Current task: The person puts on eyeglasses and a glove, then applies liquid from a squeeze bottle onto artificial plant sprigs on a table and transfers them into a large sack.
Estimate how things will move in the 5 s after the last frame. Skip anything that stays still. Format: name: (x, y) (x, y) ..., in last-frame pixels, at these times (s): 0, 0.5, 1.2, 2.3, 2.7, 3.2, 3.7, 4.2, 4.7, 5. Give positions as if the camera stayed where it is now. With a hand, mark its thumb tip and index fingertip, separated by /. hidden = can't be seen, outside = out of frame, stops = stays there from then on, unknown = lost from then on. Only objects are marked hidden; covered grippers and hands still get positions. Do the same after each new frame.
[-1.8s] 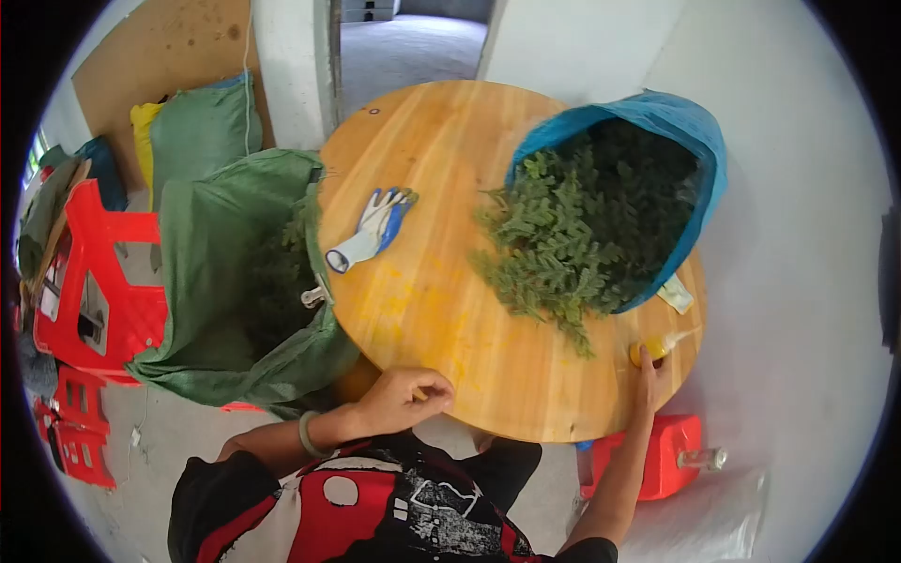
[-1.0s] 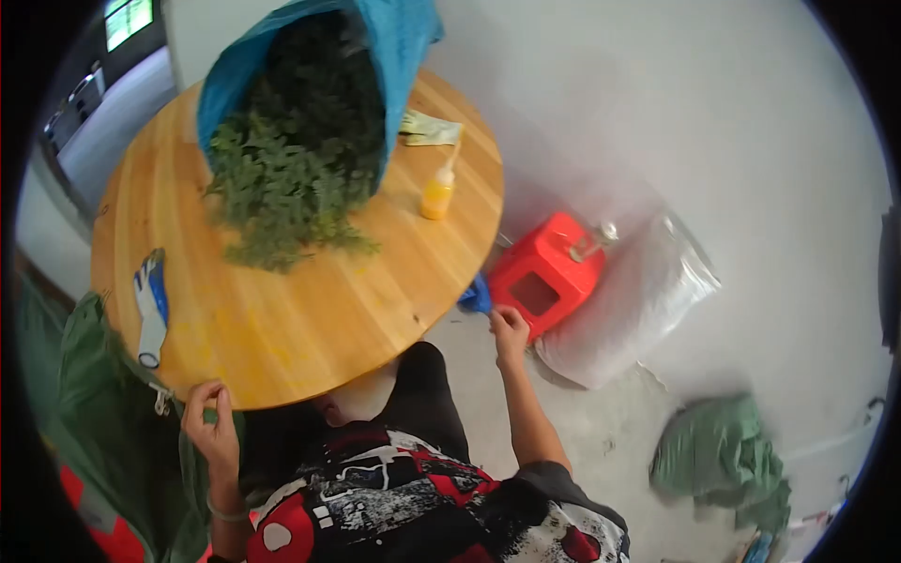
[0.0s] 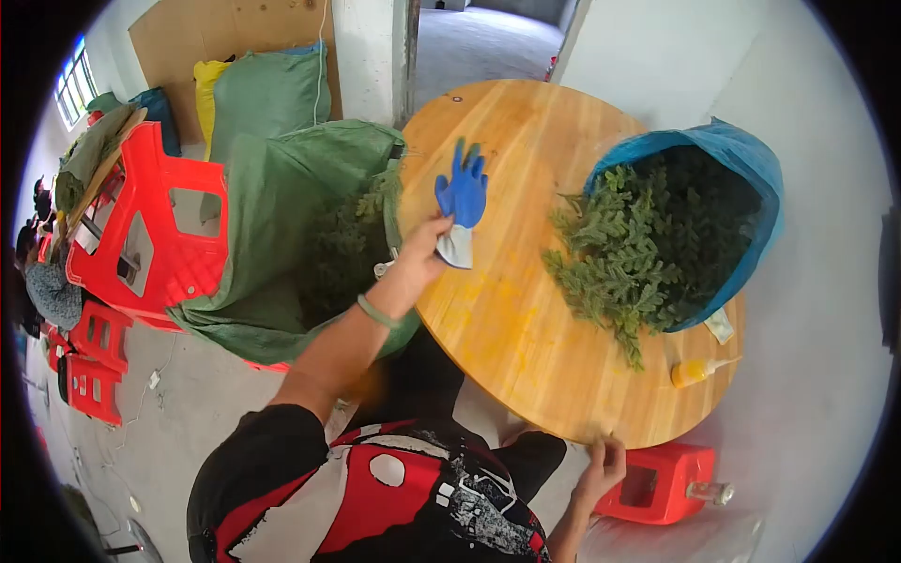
blue and white work glove: (460, 204) (507, 265) (501, 243) (449, 219) stops
black-framed eyeglasses: hidden hidden (574, 349) (536, 385) (565, 446) (660, 471) (640, 540) hidden hidden hidden
left hand: (452, 220)/(458, 211) (490, 246)/(504, 242) (502, 223)/(512, 224) (496, 387)/(494, 378) (544, 414)/(554, 414) (600, 432)/(600, 445) (562, 524)/(535, 549) outside (536, 454)/(543, 456) (472, 413)/(485, 408)
right hand: (599, 442)/(600, 439) (533, 330)/(535, 320) (588, 376)/(585, 370) (572, 388)/(564, 391) (582, 464)/(576, 455) (711, 526)/(702, 530) outside unknown

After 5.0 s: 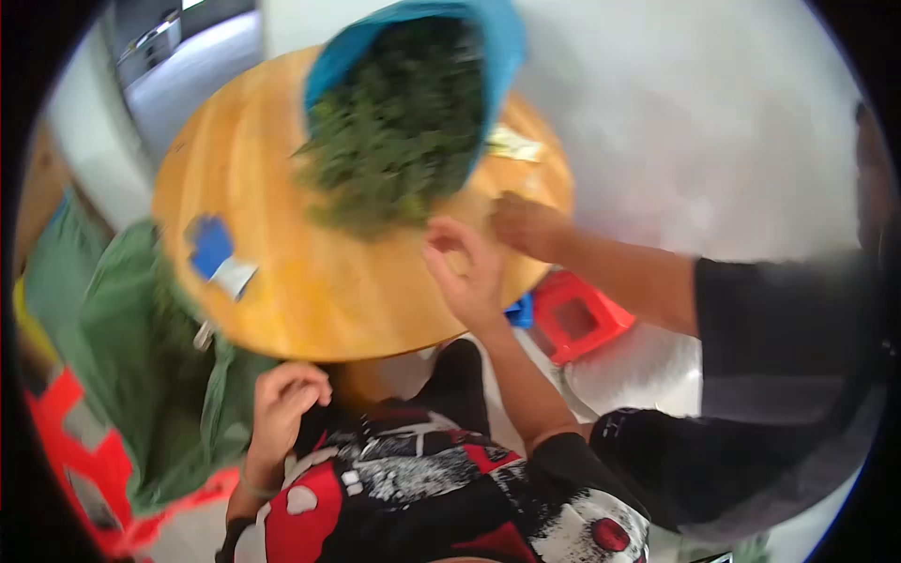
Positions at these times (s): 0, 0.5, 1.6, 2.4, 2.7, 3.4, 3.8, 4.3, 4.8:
blue and white work glove: (217, 255) (217, 255) (253, 253) (298, 267) (280, 250) (252, 268) (238, 278) (239, 256) (233, 240)
left hand: (316, 394)/(321, 381) (165, 316)/(165, 306) (269, 279)/(262, 269) (258, 236)/(261, 231) (239, 255)/(246, 250) (260, 296)/(263, 285) (228, 290)/(231, 277) (237, 256)/(239, 260) (223, 190)/(262, 187)
right hand: (430, 254)/(435, 227) (465, 302)/(465, 293) (292, 283)/(293, 281) (276, 211)/(279, 212) (248, 212)/(251, 208) (275, 325)/(270, 325) (267, 334)/(262, 334) (252, 323)/(260, 318) (233, 312)/(246, 313)

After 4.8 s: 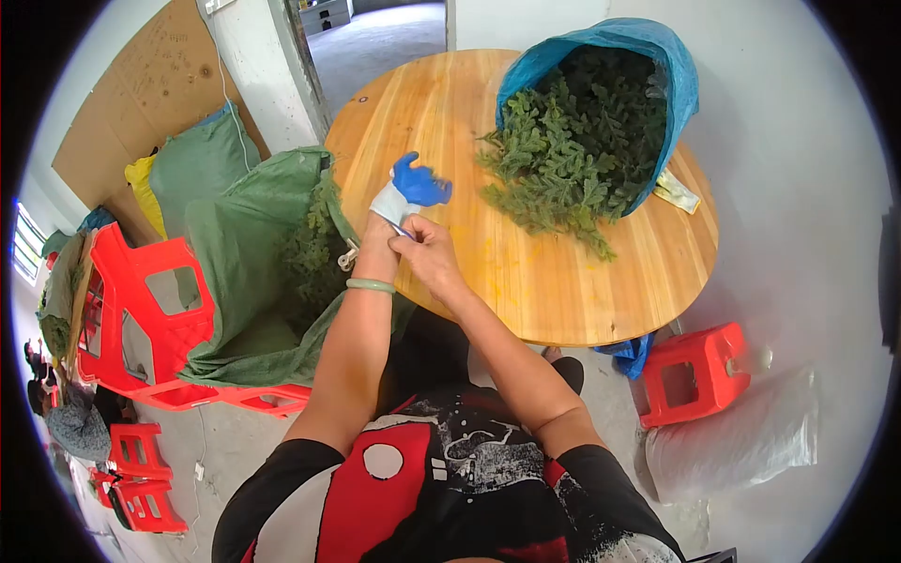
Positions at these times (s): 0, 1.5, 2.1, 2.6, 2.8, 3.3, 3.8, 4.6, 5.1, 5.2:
blue and white work glove: (410, 189) (428, 237) (401, 167) (394, 164) (399, 166) (386, 164) (421, 160) (425, 165) (395, 168) (385, 166)
left hand: (417, 142)/(454, 151) (428, 169)/(493, 169) (367, 122)/(402, 87) (362, 129)/(392, 92) (370, 132)/(397, 97) (346, 126)/(381, 93) (412, 115)/(442, 118) (468, 148)/(452, 146) (390, 128)/(442, 112) (338, 132)/(384, 97)
right hand: (396, 244)/(409, 248) (484, 162)/(481, 162) (421, 232)/(417, 232) (406, 240)/(403, 234) (419, 236)/(416, 223) (415, 256)/(415, 255) (413, 212)/(412, 196) (444, 176)/(445, 173) (372, 244)/(370, 242) (369, 268)/(363, 260)

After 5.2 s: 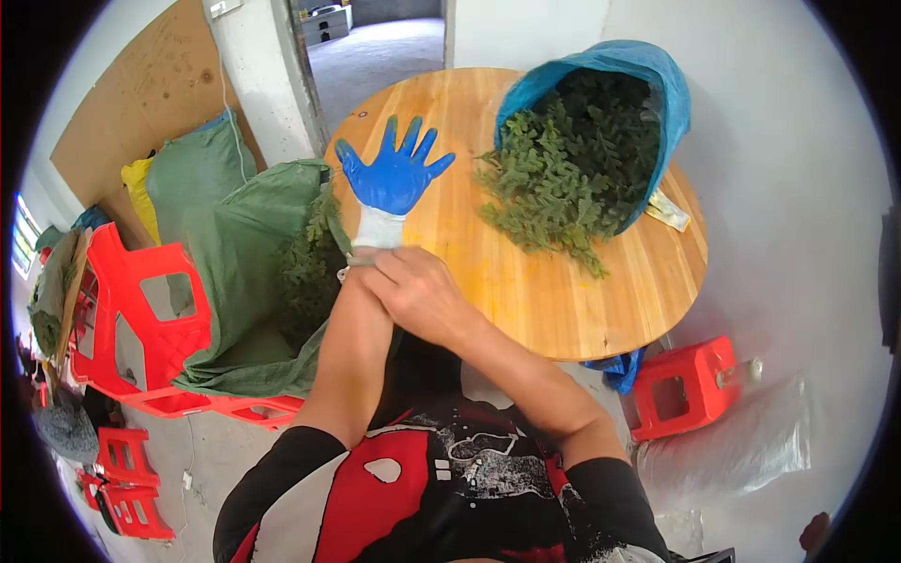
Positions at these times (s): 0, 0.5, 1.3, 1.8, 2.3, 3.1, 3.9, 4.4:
yellow squeeze bottle: hidden hidden (625, 309) (625, 309) (655, 326) (619, 330) (535, 286) (534, 288)
blue and white work glove: (390, 183) (433, 213) (419, 253) (440, 309) (400, 292) (481, 229) (453, 272) (420, 295)
green artificial plant sprig: hidden hidden hidden hidden hidden hidden (494, 266) (477, 283)
left hand: (345, 147)/(392, 115) (392, 170)/(426, 144) (432, 213)/(450, 202) (472, 288)/(482, 271) (444, 280)/(446, 248) (511, 232)/(513, 214) (483, 278)/(477, 272) (456, 321)/(473, 285)
right hand: (375, 282)/(370, 274) (408, 250)/(398, 241) (484, 395)/(482, 381) (623, 328)/(662, 308) (649, 323)/(662, 304) (621, 327)/(623, 313) (547, 274)/(519, 273) (544, 275)/(517, 276)

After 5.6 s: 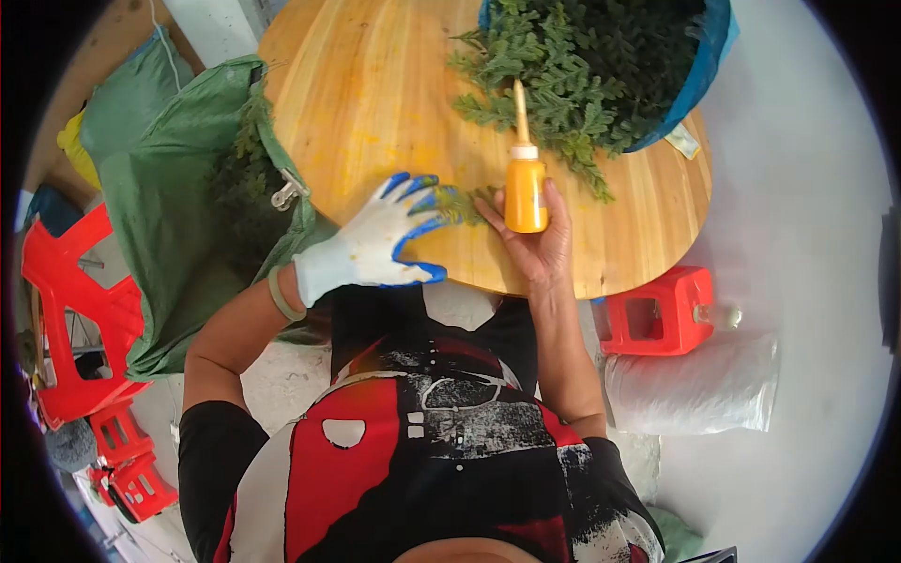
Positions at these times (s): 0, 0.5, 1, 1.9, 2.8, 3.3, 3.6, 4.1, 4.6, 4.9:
yellow squeeze bottle: (525, 193) (526, 193) (549, 219) (652, 228) (619, 216) (570, 198) (563, 195) (569, 197) (590, 202) (605, 206)
blue and white work glove: (374, 236) (382, 210) (385, 229) stops
green artificial plant sprig: (459, 205) (470, 200) (484, 208) (480, 206) (483, 205) (482, 206) stops
left hand: (433, 265)/(448, 209) (434, 256)/(462, 198) (432, 274)/(461, 217) stops
right hand: (551, 182)/(525, 177) (548, 182)/(522, 178) (567, 226)/(552, 198) (658, 231)/(670, 214) (637, 222)/(618, 197) (566, 198)/(570, 177) (555, 194)/(561, 175) (562, 196)/(569, 177) (587, 199)/(590, 184) (601, 203)/(603, 191)

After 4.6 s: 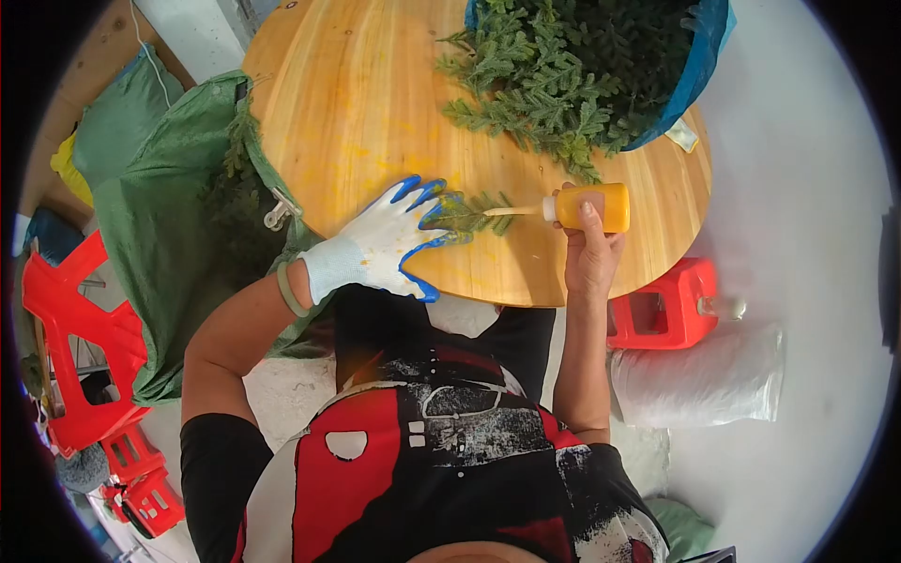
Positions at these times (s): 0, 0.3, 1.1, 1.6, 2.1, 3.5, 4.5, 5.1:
yellow squeeze bottle: (588, 208) (604, 212) (632, 228) (665, 248) (663, 255) (492, 146) (486, 138) (507, 119)
blue and white work glove: (380, 243) (379, 243) (385, 241) (292, 215) (410, 130) (330, 276) hidden (332, 272)
green artificial plant sprig: (473, 215) (472, 215) (473, 214) (343, 136) (297, 119) stops
green artificial plant sprig: hidden hidden (484, 117) (484, 117) (486, 114) (389, 202) hidden (395, 198)
left hand: (428, 290)/(460, 230) (431, 291)/(464, 232) (433, 292)/(466, 233) (360, 201)/(338, 160) (454, 133)/(460, 99) (394, 287)/(384, 225) unknown
right hand: (585, 206)/(587, 189) (600, 210)/(602, 196) (633, 224)/(632, 215) (673, 248)/(665, 229) (687, 257)/(663, 231) (506, 134)/(483, 133) (481, 135)/(480, 126) (502, 114)/(503, 110)

